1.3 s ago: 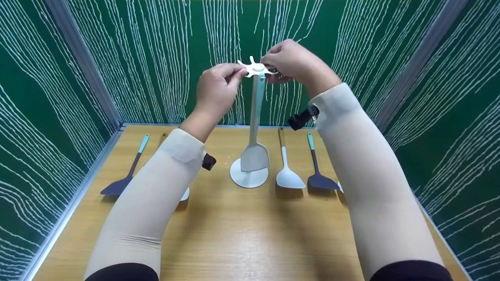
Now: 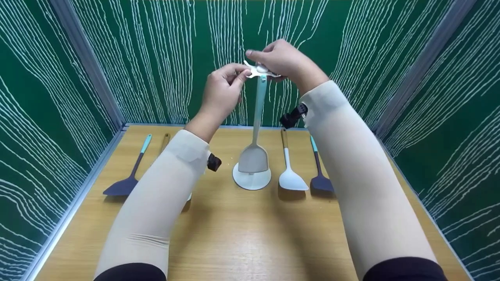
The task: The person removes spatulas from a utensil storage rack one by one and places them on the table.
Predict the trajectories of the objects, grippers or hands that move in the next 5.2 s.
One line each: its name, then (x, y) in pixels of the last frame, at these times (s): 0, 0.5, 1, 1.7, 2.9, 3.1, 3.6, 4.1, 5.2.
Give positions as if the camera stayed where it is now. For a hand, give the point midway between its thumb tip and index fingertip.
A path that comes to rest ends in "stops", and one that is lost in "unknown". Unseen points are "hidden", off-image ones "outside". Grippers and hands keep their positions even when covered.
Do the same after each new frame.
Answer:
gray spatula with teal handle: (256, 133) (256, 133) (256, 133) (258, 133) (261, 137) (261, 137) (237, 138) (210, 136) (212, 164)
left hand: (262, 71) (262, 71) (253, 80) (272, 124) (276, 127) (275, 129) (249, 127) (222, 124) (225, 147)

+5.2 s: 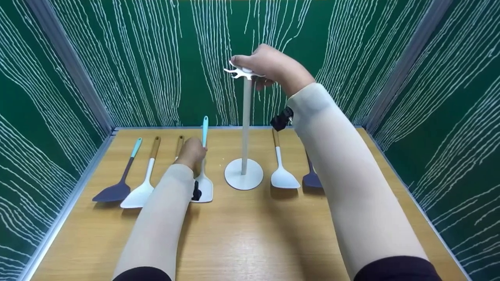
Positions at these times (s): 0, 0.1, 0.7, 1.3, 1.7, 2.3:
left hand: (216, 148) (216, 149) (216, 154) (213, 157) (214, 159) unknown

